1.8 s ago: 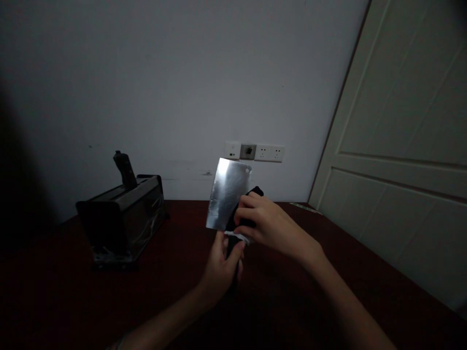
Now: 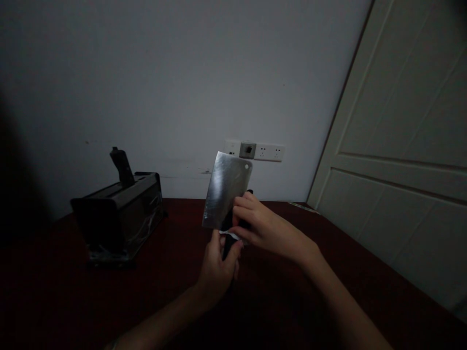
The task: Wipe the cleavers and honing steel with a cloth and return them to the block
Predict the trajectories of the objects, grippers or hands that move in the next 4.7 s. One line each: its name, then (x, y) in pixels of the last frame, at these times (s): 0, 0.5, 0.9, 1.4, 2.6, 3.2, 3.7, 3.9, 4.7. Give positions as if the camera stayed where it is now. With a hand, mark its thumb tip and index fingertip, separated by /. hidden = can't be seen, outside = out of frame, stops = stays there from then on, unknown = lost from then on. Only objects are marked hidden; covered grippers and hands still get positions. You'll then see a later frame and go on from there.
steel cleaver with hole in blade and black handle: (225, 201) (229, 201) (230, 204) (227, 207) (226, 198) (218, 197) (218, 200) (219, 201) (237, 185)
black and white cloth: (233, 219) (236, 221) (242, 225) (247, 221) (263, 249) stops
left hand: (242, 240)/(234, 241) (243, 239)/(235, 236) (246, 241)/(238, 238) (241, 237)/(233, 239) (237, 231)/(228, 232) (230, 222)/(223, 225) (231, 221)/(225, 225) (233, 221)/(226, 225) (234, 228)/(245, 225)
right hand: (236, 229)/(238, 232) (236, 227)/(240, 230) (242, 231)/(244, 233) (248, 224)/(249, 225) (254, 247)/(254, 246) (240, 238)/(238, 244) (223, 251)/(224, 265) (216, 252)/(215, 257) (248, 216)/(250, 227)

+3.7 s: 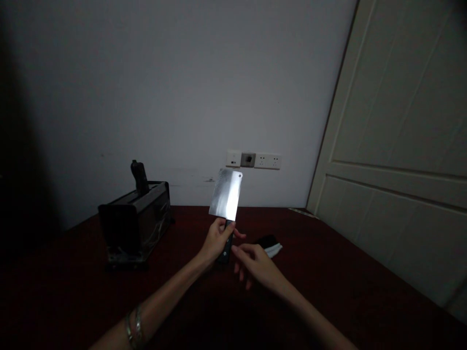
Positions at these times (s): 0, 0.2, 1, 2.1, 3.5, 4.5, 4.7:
steel cleaver with hole in blade and black handle: (225, 203) (226, 204) (242, 191) (250, 199) (114, 141) (91, 138) (94, 141)
left hand: (237, 221)/(232, 225) (239, 221)/(233, 225) (240, 225)/(249, 224) (252, 206)/(259, 199) (118, 81)/(125, 93) (93, 93)/(94, 100) (96, 97)/(98, 104)
right hand: (231, 247)/(232, 260) (225, 248)/(223, 254) (252, 216)/(254, 226) (255, 185)/(262, 203) (209, 251)/(208, 254) (207, 256)/(205, 249) (207, 255)/(205, 249)

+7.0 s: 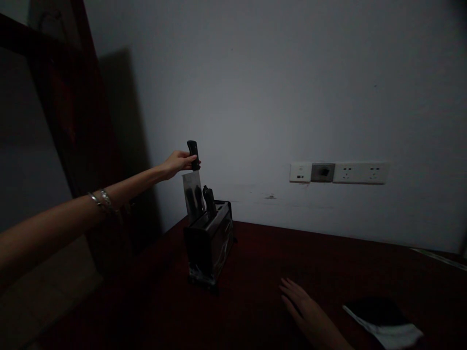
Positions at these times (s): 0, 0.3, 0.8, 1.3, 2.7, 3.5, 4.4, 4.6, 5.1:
steel cleaver with hole in blade and black handle: (193, 187) (193, 187) (195, 189) (196, 194) (199, 197) (200, 202) stops
left hand: (197, 157)/(199, 160) (197, 158)/(200, 161) (200, 160)/(202, 163) (200, 168)/(203, 170) (202, 192)/(205, 192) (205, 205)/(207, 205) (184, 171)/(180, 157) (189, 153)/(191, 143) (275, 259)/(283, 260)
right hand: (283, 301)/(278, 288) (284, 300)/(278, 287) (284, 300)/(278, 287) (284, 301)/(278, 287) (285, 302)/(278, 288) (286, 303)/(279, 288) (286, 305)/(280, 290) (287, 306)/(280, 291) (304, 285)/(298, 273)

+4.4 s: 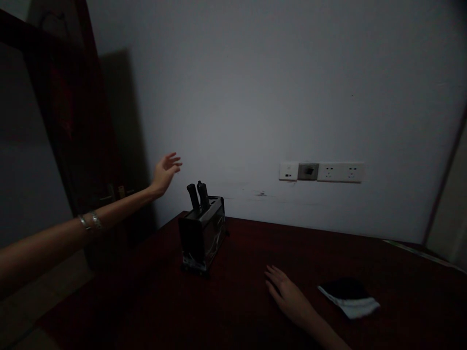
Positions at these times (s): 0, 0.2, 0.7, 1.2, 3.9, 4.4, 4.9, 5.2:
rectangular steel cleaver with black handle: (204, 196) (204, 196) (204, 196) (204, 196) (203, 193) (201, 197) (199, 189) (200, 178)
left hand: (180, 166)/(176, 154) (184, 150)/(186, 141) (259, 245)/(266, 245) (267, 264)/(264, 255) unknown
right hand: (267, 284)/(264, 273) (268, 284)/(264, 273) (284, 266)/(280, 259) (289, 263)/(282, 259) (198, 196)/(200, 192) (195, 182)/(198, 180) (194, 165)/(198, 165) (194, 150)/(200, 150)

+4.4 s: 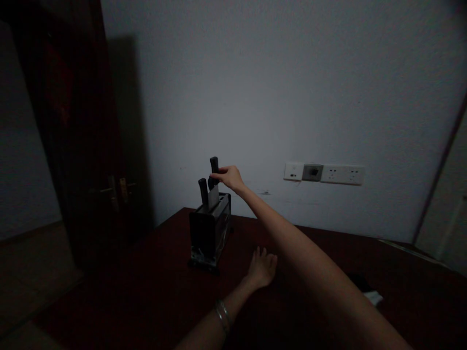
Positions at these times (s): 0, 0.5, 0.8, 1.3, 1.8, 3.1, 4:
rectangular steel cleaver with black handle: (214, 192) (213, 183) (215, 172) (233, 149) (287, 183) (343, 252) (311, 238)
right hand: (211, 175)/(212, 174) (211, 158)/(214, 158) (214, 142)/(218, 143) (232, 112)/(238, 114) (285, 148)/(286, 148) (354, 281)/(331, 265) (329, 245)/(307, 268)

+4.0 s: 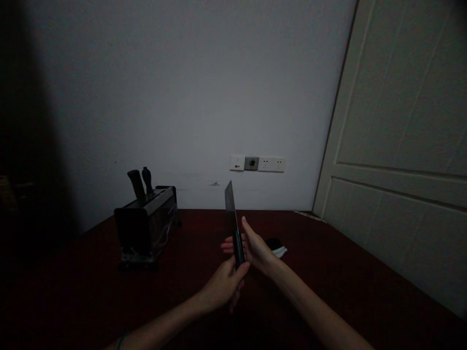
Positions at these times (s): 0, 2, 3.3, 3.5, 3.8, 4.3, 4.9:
rectangular steel cleaver with black handle: (233, 217) (249, 230) (248, 241) (248, 242) (250, 238) (252, 238) (243, 246)
black and white cloth: (276, 248) (224, 207) (241, 212) (242, 211) (243, 214) (247, 221) (241, 213)
left hand: (249, 262)/(249, 267) (227, 208)/(228, 207) (251, 225)/(251, 207) (253, 228)/(252, 207) unknown
right hand: (243, 219)/(227, 241) (263, 236)/(268, 259) (260, 245)/(263, 270) (258, 243)/(262, 270) (261, 242)/(264, 269) (261, 244)/(263, 271) (257, 247)/(257, 276)

